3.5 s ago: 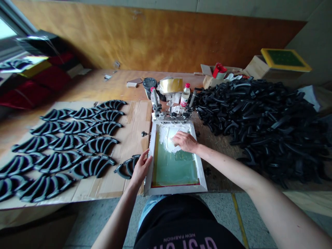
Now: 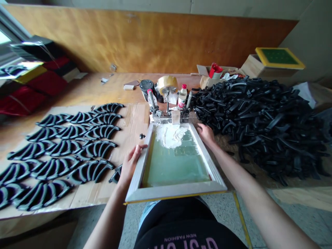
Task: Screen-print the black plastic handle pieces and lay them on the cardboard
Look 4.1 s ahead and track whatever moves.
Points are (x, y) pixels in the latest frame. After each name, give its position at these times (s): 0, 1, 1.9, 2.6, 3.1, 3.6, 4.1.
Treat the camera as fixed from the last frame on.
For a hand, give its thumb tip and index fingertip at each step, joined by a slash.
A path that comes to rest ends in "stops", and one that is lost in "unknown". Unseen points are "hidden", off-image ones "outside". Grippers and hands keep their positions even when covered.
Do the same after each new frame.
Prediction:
screen-printing frame with green mesh: (175, 158) (174, 158) (177, 118) stops
small wooden squeegee: (175, 118) (173, 148) (172, 111) stops
curved black plastic handle: hidden hidden (172, 144) (112, 184) (107, 185) (106, 182) (105, 184)
left hand: (140, 146)/(146, 146) (151, 156)/(149, 151) (144, 139)/(151, 139) (111, 187)/(117, 195) (119, 183)/(119, 179) (117, 180)/(116, 178) (132, 174)/(123, 172)

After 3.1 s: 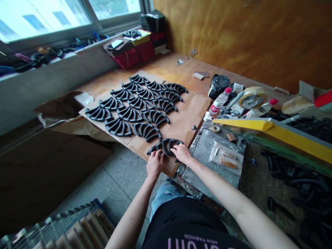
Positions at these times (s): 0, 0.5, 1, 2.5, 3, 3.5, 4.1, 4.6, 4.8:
screen-printing frame with green mesh: (280, 138) (280, 138) (280, 138) (280, 138) (280, 138) (280, 138) (280, 138) (280, 138) (270, 147)
bunch of black plastic handles: (166, 147) (165, 145) (165, 145) (196, 94) stops
curved black plastic handle: hidden hidden hidden hidden hidden (283, 210) (230, 156) (223, 153) (222, 154)
left hand: (163, 154)/(162, 151) (161, 151)/(160, 148) (173, 154)/(167, 147) (201, 100)/(196, 96) unknown

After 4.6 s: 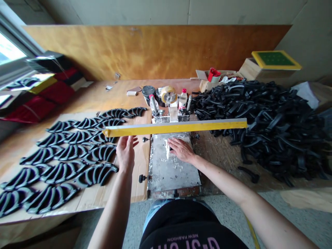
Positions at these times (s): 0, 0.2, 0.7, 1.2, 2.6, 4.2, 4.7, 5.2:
screen-printing frame with green mesh: (175, 127) (175, 127) (177, 161) (176, 160) (169, 132) (176, 160) stops
small wooden squeegee: (173, 114) (173, 114) (173, 114) (176, 146) (178, 117) (178, 117) (173, 142) (174, 148)
curved black plastic handle: (172, 146) (173, 146) hidden hidden (153, 151) hidden (138, 159) (138, 159)
left hand: (132, 137)/(133, 135) (132, 125)/(143, 125) (153, 159)/(151, 153) (154, 160)/(151, 153) (155, 154)/(159, 162) (146, 150)/(149, 149) (154, 156)/(152, 152) (153, 156)/(151, 152)
right hand: (170, 153)/(166, 145) (173, 147)/(174, 138) (183, 127)/(183, 116) (180, 149)/(177, 151) (190, 156)/(188, 152) (194, 127)/(195, 120) (177, 144)/(175, 145) (175, 150)/(175, 151)

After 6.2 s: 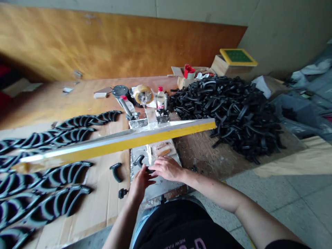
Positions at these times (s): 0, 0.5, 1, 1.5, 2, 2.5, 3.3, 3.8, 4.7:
screen-printing frame with green mesh: (139, 138) (139, 138) (139, 138) (143, 145) (158, 164) (157, 164) (143, 146) (143, 136) (143, 136)
small wooden squeegee: (151, 116) (151, 116) (151, 116) (151, 116) (154, 132) (154, 146) (150, 119) stops
curved black plastic handle: (141, 163) (110, 177) stops
curved black plastic handle: hidden (216, 144) (156, 150) hidden hidden hidden hidden (139, 171) (103, 187)
left hand: (145, 165)/(151, 169) (116, 177)/(114, 188) (114, 153)/(118, 157) (95, 147)/(113, 142) (134, 169)/(131, 162) (133, 169)/(131, 163) (97, 146)/(113, 139) (138, 172)/(146, 174) (104, 180)/(108, 185)
right hand: (155, 168)/(153, 166) (218, 147)/(213, 142) (160, 153)/(153, 149) (156, 155)/(154, 147) (156, 134)/(153, 129) (160, 149)/(158, 152) (175, 128)/(174, 126) (155, 169)/(152, 168) (190, 137)/(189, 133)

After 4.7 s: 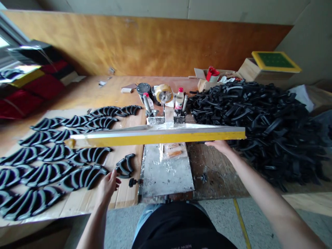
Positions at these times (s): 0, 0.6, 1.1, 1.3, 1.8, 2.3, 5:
screen-printing frame with green mesh: (165, 135) (163, 134) (165, 167) (167, 167) stops
small wooden squeegee: (169, 116) (169, 116) (169, 116) (169, 116) (166, 151) (166, 139) (170, 122)
curved black plastic handle: (210, 142) (167, 149) hidden hidden hidden hidden (110, 182)
left hand: (119, 167)/(121, 173) (116, 127)/(130, 129) (133, 157)/(140, 156) (141, 164)/(142, 157) (144, 164)/(143, 158) (142, 162)/(141, 156) (132, 157)/(139, 154)
right hand: (204, 142)/(204, 138) (165, 158)/(161, 149) (194, 130)/(193, 125) (183, 128)/(183, 118) (172, 151)/(171, 154) (167, 144)/(163, 140) (194, 130)/(194, 123)

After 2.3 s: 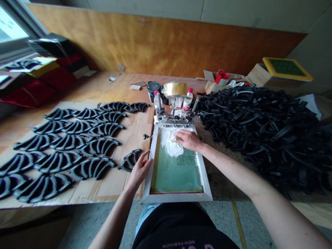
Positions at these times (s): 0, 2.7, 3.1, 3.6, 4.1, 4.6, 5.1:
screen-printing frame with green mesh: (177, 161) (179, 161) (176, 162) (176, 162) (181, 152) (190, 121) (190, 121)
small wooden squeegee: (177, 137) (179, 121) (177, 134) (176, 149) (176, 117) (176, 117) hidden
curved black plastic handle: hidden hidden hidden hidden hidden (173, 149) (110, 189)
left hand: (152, 157)/(149, 151) (145, 151)/(150, 149) (153, 160)/(150, 152) (153, 159)/(150, 153) (137, 141)/(147, 140) (158, 150)/(163, 151) (112, 184)/(120, 191)
right hand: (176, 142)/(173, 138) (202, 131)/(203, 123) (179, 137)/(177, 136) (180, 149)/(176, 151) (197, 119)/(195, 113) (179, 153)/(178, 152) (134, 165)/(133, 162)

